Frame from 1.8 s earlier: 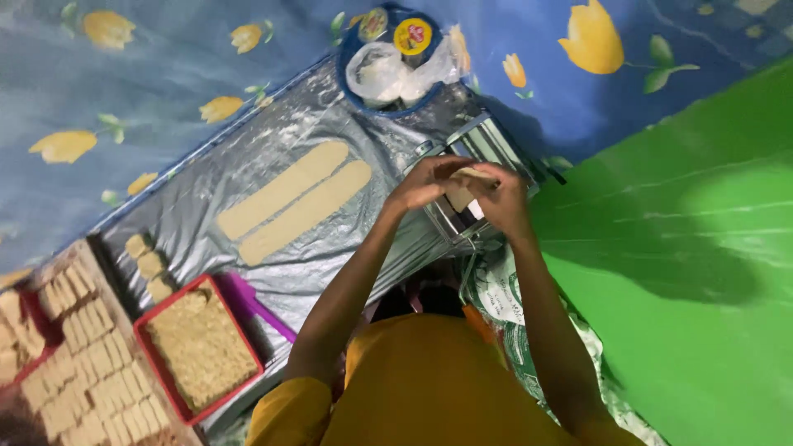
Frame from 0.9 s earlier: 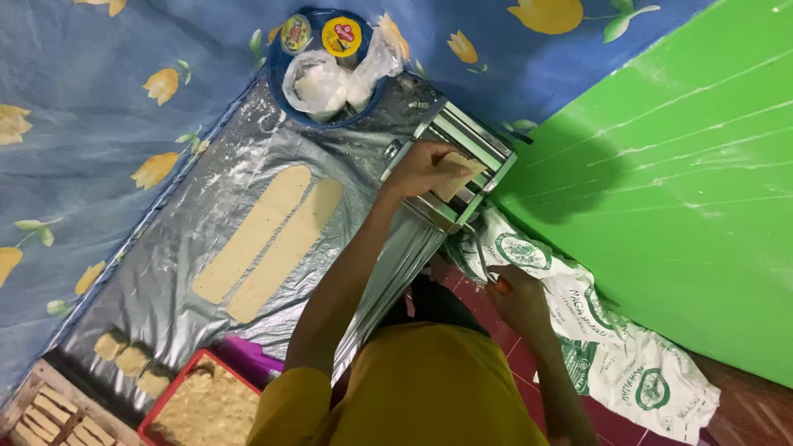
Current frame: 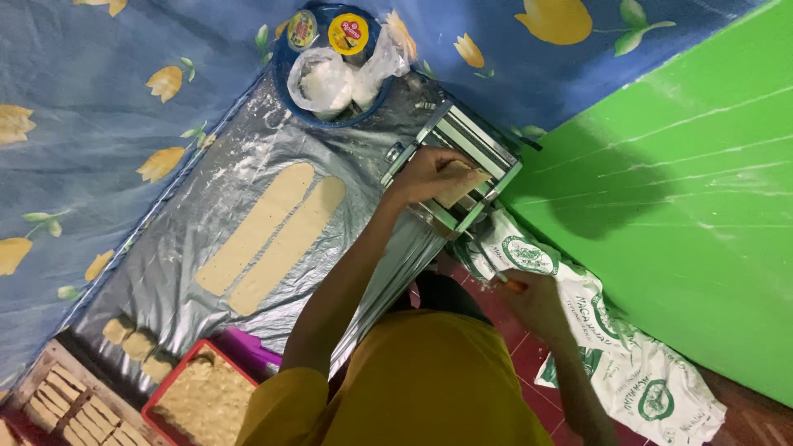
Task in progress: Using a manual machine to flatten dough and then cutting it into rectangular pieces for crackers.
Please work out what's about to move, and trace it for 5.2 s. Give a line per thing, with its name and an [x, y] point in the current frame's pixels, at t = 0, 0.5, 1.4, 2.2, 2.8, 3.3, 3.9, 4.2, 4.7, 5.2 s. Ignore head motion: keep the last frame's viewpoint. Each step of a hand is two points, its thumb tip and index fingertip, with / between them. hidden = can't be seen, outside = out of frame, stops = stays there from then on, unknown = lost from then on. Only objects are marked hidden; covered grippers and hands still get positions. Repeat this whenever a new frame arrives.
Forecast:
piece of dough: [461, 183] [464, 184] [455, 171] [455, 175] [447, 180] [441, 183] [433, 183] [410, 209] [406, 217] [402, 226]
metal crank with orange grip: [498, 278] [529, 233] [490, 236] [474, 289] [526, 225] [496, 233] [463, 282] [488, 271] [526, 206] [478, 252]
left hand: [472, 177]/[473, 170] [474, 177]/[474, 171] [379, 200]/[397, 198] [421, 202]/[427, 193] [411, 211]/[416, 209] [396, 216]/[404, 211] [388, 224]/[394, 221] [387, 229]/[392, 224] [381, 238]/[386, 230] [373, 256]/[379, 244]
right hand: [497, 289]/[494, 283] [531, 240]/[536, 234] [479, 244]/[488, 254] [470, 303]/[491, 307] [522, 230]/[531, 238] [500, 237]/[493, 232] [454, 294]/[483, 304] [476, 284]/[504, 299] [526, 208]/[530, 205] [476, 260]/[475, 255]

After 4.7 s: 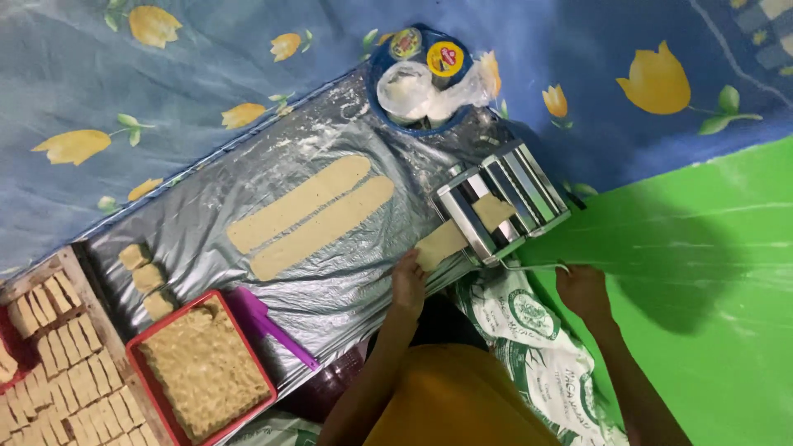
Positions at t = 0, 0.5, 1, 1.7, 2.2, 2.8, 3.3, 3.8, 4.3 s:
piece of dough: [446, 242] [442, 248] [439, 247] [431, 252] [426, 252] [420, 259] [413, 260] [403, 267] [394, 265]
metal crank with orange grip: [558, 266] [493, 296] [496, 315] [524, 268] [485, 302] [559, 260] [487, 282] [542, 285] [540, 289]
left hand: [413, 254]/[420, 248] [402, 268]/[410, 259] [390, 273]/[399, 264] [375, 283]/[384, 277] [370, 292]/[376, 279] [360, 299]/[371, 290] [348, 306]/[355, 294] [328, 320]/[337, 308] [310, 310]/[315, 306]
right hand: [558, 268]/[561, 267] [490, 303]/[488, 299] [488, 326]/[506, 344] [522, 272]/[527, 280] [474, 308]/[493, 334] [559, 262]/[566, 271] [470, 297]/[480, 307] [523, 291]/[549, 315] [531, 296]/[536, 293]

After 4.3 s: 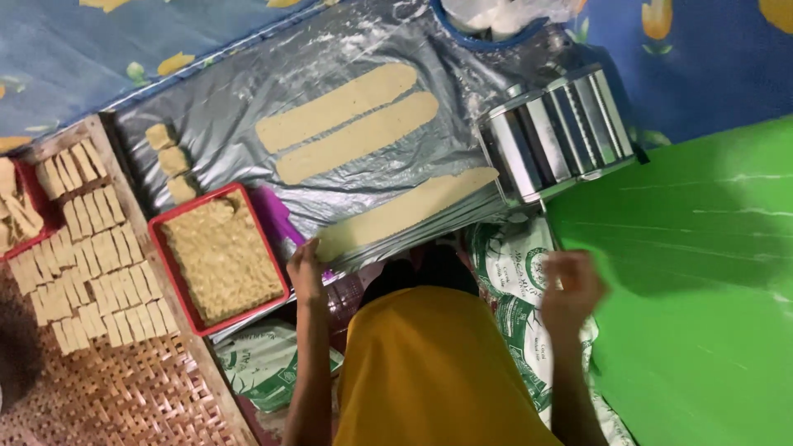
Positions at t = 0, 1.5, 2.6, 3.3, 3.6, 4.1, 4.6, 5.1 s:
piece of dough: [406, 211] [392, 215] [352, 187] [341, 197] [345, 196] [366, 186] [360, 187] [358, 189]
left hand: [312, 243]/[318, 240] [313, 209]/[313, 202] [306, 212]/[299, 202] [295, 209]/[291, 206] [304, 212]/[290, 211] [347, 197]/[334, 184] [356, 203]/[352, 199] [375, 211]/[353, 189]
right hand: [549, 259]/[554, 257] [468, 153]/[470, 149] [292, 206]/[293, 201] [377, 170]/[382, 167] [379, 176]/[393, 167] [382, 179]/[389, 174] [383, 184]/[387, 174] [379, 181]/[382, 176]

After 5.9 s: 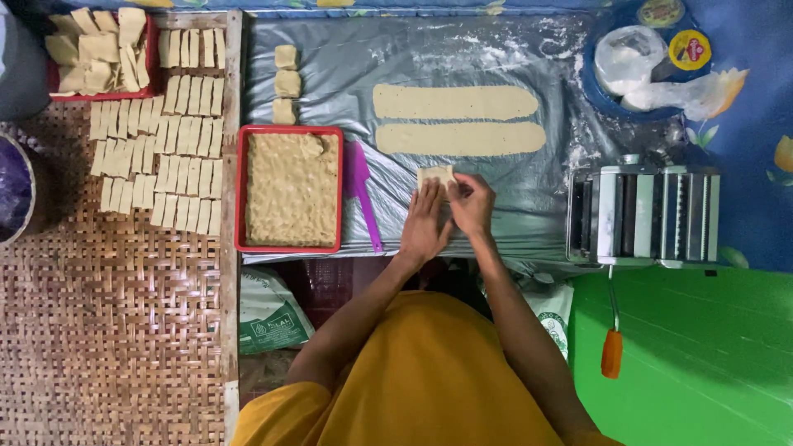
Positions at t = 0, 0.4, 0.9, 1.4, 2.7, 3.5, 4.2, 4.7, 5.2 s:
piece of dough: [435, 178] [431, 176] [428, 185] [427, 183] [426, 182] [440, 190] [445, 176] [457, 165] [483, 155]
left hand: [449, 221]/[438, 184] [425, 182]/[431, 184] [420, 176]/[416, 176] [420, 175]/[412, 174] [421, 176]/[411, 176] [428, 169]/[434, 167] [430, 179]/[431, 166] [439, 158]/[441, 152] [464, 139]/[464, 143]
right hand: [451, 182]/[455, 175] [431, 185]/[434, 178] [438, 188]/[442, 170] [437, 199]/[441, 168] [431, 204]/[438, 170] [453, 179]/[453, 165] [477, 169]/[473, 154] [474, 165]/[474, 153] [497, 135]/[493, 133]

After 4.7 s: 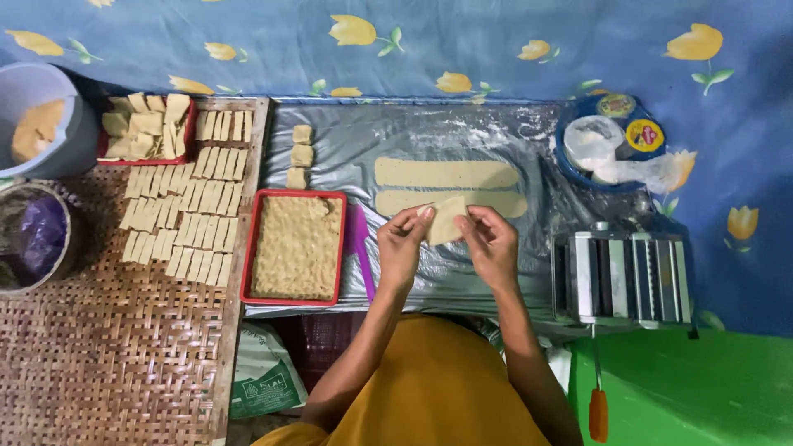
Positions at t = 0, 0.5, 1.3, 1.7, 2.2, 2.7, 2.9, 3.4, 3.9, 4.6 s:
piece of dough: [446, 221] [468, 212] [475, 185] [476, 188] [475, 180] [477, 179] [468, 181] [464, 177] [469, 176] [472, 180]
left hand: [430, 214]/[432, 209] [451, 198]/[452, 202] [474, 178]/[470, 188] [471, 178]/[472, 181] [480, 188]/[474, 185] [485, 193]/[475, 180] [474, 181]/[471, 174] [458, 175]/[458, 169] [459, 177]/[458, 165] [454, 181]/[456, 179]
right hand: [460, 221]/[461, 210] [479, 195]/[477, 194] [502, 152]/[492, 177] [492, 153]/[493, 174] [501, 154]/[488, 174] [505, 153]/[498, 173] [493, 160]/[488, 179] [470, 192]/[466, 176] [463, 196]/[465, 171] [479, 175]/[480, 173]

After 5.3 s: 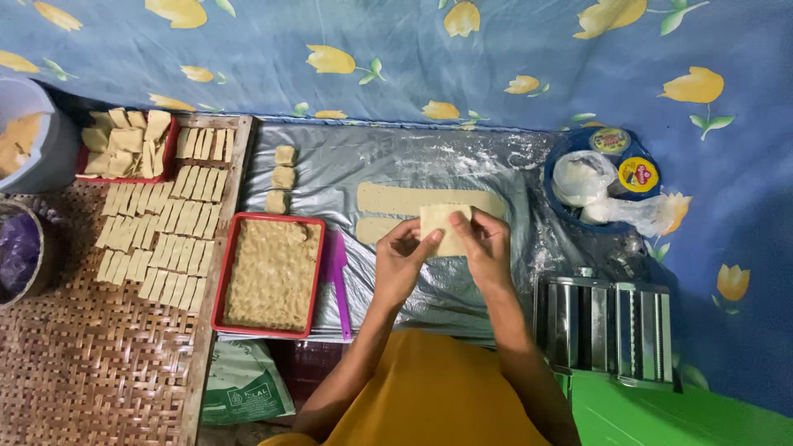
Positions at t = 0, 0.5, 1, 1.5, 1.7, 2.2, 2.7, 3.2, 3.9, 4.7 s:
left hand: [436, 234]/[437, 222] [421, 226]/[425, 222] [417, 223]/[422, 221] [439, 236]/[423, 204] [434, 234]/[428, 221] [428, 228]/[423, 222] [422, 225]/[421, 210] [423, 225]/[424, 217] [430, 228]/[428, 220] [423, 232]/[415, 213]
right hand: [454, 217]/[449, 221] [456, 217]/[453, 207] [451, 219]/[458, 232] [455, 214]/[454, 219] [453, 217]/[451, 214] [446, 225]/[450, 210] [448, 226]/[447, 212] [450, 221]/[450, 213] [454, 222]/[455, 214] [448, 236]/[457, 214]

